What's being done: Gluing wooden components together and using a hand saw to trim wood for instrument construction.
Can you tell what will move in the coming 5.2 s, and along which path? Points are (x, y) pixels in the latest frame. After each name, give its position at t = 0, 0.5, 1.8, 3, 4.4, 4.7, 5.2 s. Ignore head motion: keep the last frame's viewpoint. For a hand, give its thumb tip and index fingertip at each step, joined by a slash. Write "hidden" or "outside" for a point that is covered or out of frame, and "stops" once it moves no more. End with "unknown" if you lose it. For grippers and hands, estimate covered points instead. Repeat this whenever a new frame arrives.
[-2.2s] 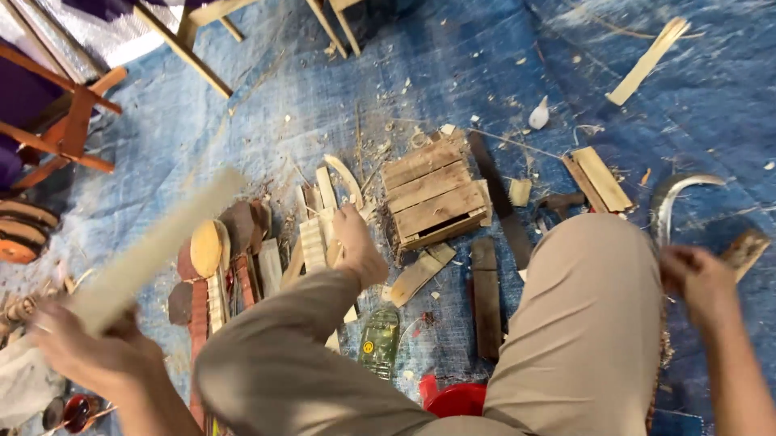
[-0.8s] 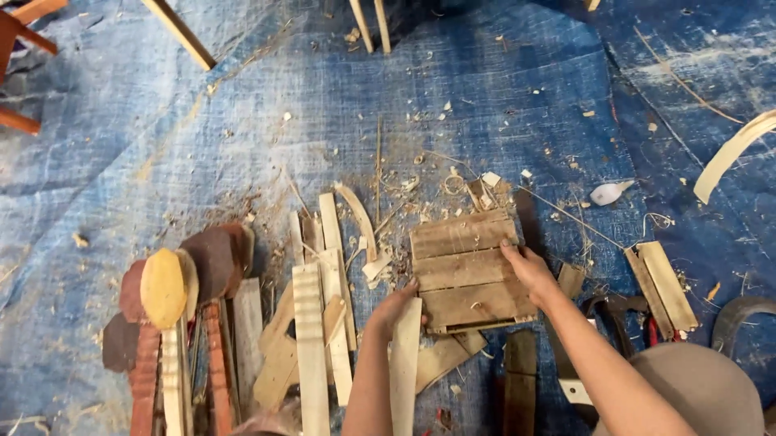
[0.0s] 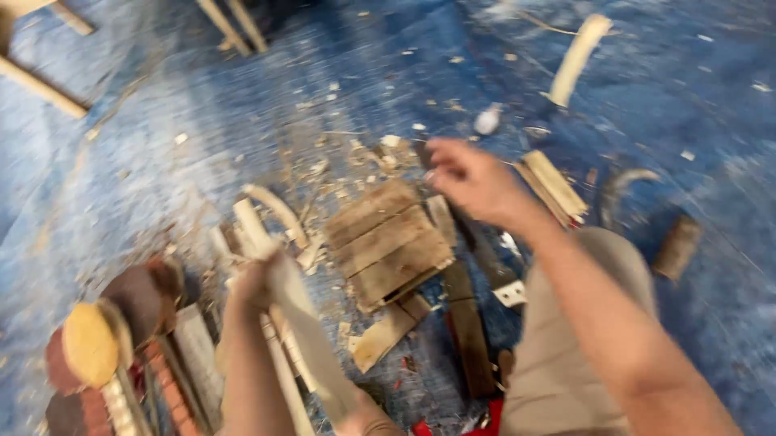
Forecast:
pale flat wooden slat: (309, 333) (259, 222) (283, 222) (301, 215) (286, 227) (281, 230) (278, 229)
hooked machete with wooden handle: (612, 200) (601, 294) (532, 273) (402, 282) (397, 290) (392, 304) (386, 307)
left hand: (273, 249)/(280, 254) (211, 202)/(196, 180) (208, 206)/(225, 206) (233, 205)/(241, 198) (275, 231)/(238, 199) (265, 248)/(233, 214) (262, 250)/(225, 224)
right hand: (439, 183)/(436, 146) (604, 329)/(614, 325) (532, 323)/(521, 292) (417, 336)/(415, 323) (414, 346)/(416, 338) (419, 368)/(415, 361) (411, 367)/(409, 360)

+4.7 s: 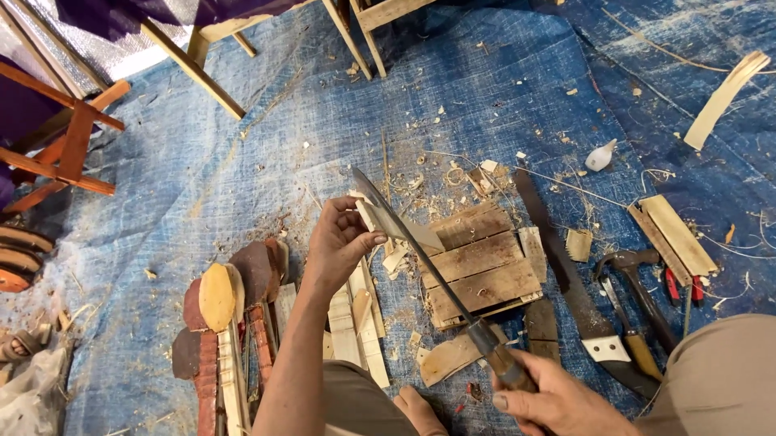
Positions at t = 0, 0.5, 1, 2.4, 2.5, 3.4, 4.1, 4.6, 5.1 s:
pale flat wooden slat: (398, 226) (395, 226) (396, 232) (408, 239) (410, 237) (404, 234) (411, 230) (405, 237) (402, 237)
left hand: (382, 239)/(362, 204) (379, 240)/(354, 211) (373, 245)/(351, 216) (392, 255)/(370, 226) (393, 253)/(372, 222) (389, 249)/(367, 213) (391, 251)/(365, 220) (388, 253)/(361, 225) (387, 254)/(360, 227)
right hand: (500, 397)/(495, 390) (491, 393)/(488, 386) (488, 394)/(493, 388) (461, 347)/(466, 344) (464, 343)/(465, 337) (471, 342)/(467, 331) (466, 351)/(467, 346) (465, 356)/(462, 345) (466, 361)/(463, 344)

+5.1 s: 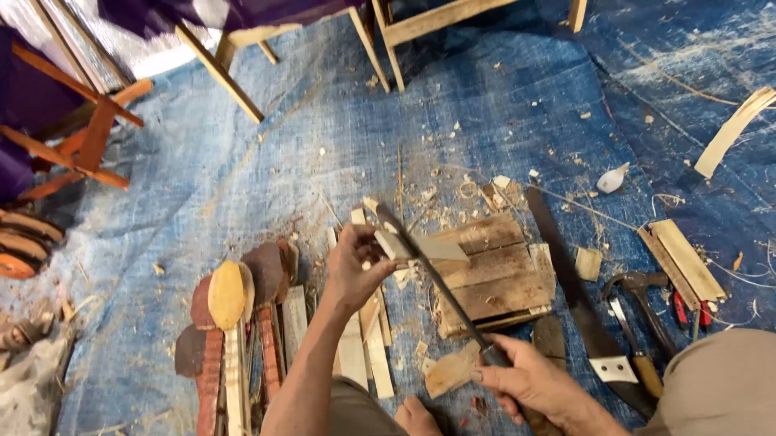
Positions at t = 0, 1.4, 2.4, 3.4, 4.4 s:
hooked machete with wooden handle: (483, 344) (486, 351) (491, 357) (490, 358) (496, 352)
right hand: (477, 373)/(473, 357) (477, 381)/(477, 371) (484, 389)/(487, 381) (486, 396)/(490, 390) (486, 391)/(494, 382)

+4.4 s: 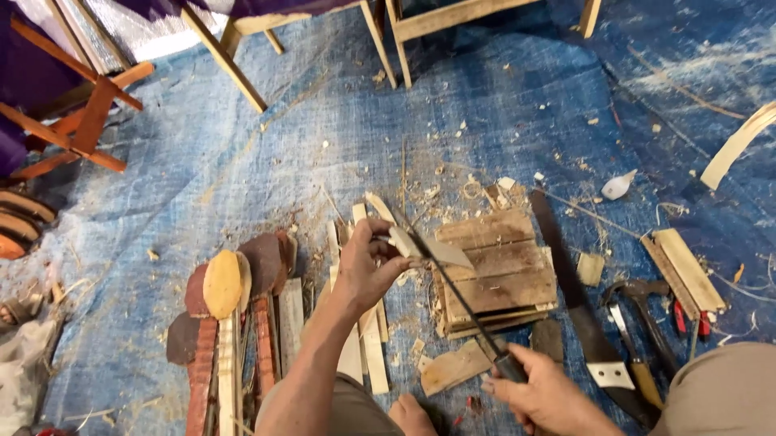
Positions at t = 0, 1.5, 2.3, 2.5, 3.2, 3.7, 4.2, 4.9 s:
pale flat wooden slat: (429, 249) (428, 252) (426, 247) (424, 249) (412, 252) (414, 245) (413, 244) (405, 247)
hooked machete with wooden handle: (497, 351) (501, 355) (526, 336) (587, 326) (587, 347) (606, 352) (612, 364) (612, 364)
left hand: (412, 265)/(391, 230) (423, 264)/(396, 234) (419, 257)/(392, 224) (416, 259)/(387, 224) (404, 259)/(379, 223) (409, 253)/(376, 218) stops
right hand: (486, 389)/(494, 381) (494, 390)/(498, 385) (519, 367)/(521, 362) (567, 337)/(576, 343) (572, 360)/(579, 367) (599, 360)/(613, 343) (519, 311)/(543, 318) (514, 317)/(538, 316)

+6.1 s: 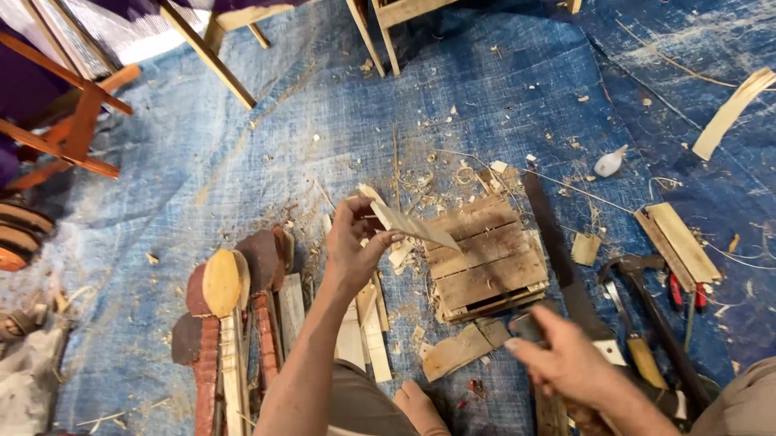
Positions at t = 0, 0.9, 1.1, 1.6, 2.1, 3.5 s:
pale flat wooden slat: (415, 226) (405, 232) (400, 235) (402, 234) (403, 228) (378, 262)
hooked machete with wooden handle: (521, 325) (477, 325) (481, 326) (480, 323) (483, 320) (582, 301)
left hand: (401, 237)/(372, 203) (396, 239)/(366, 206) (395, 241)/(366, 207) (393, 240)/(365, 207) (392, 233)/(365, 198) (319, 219)/(335, 207)
right hand: (514, 346)/(516, 335) (478, 360)/(472, 346) (480, 352)/(470, 345) (480, 354)/(478, 342) (488, 350)/(483, 341) (579, 329)/(600, 318)

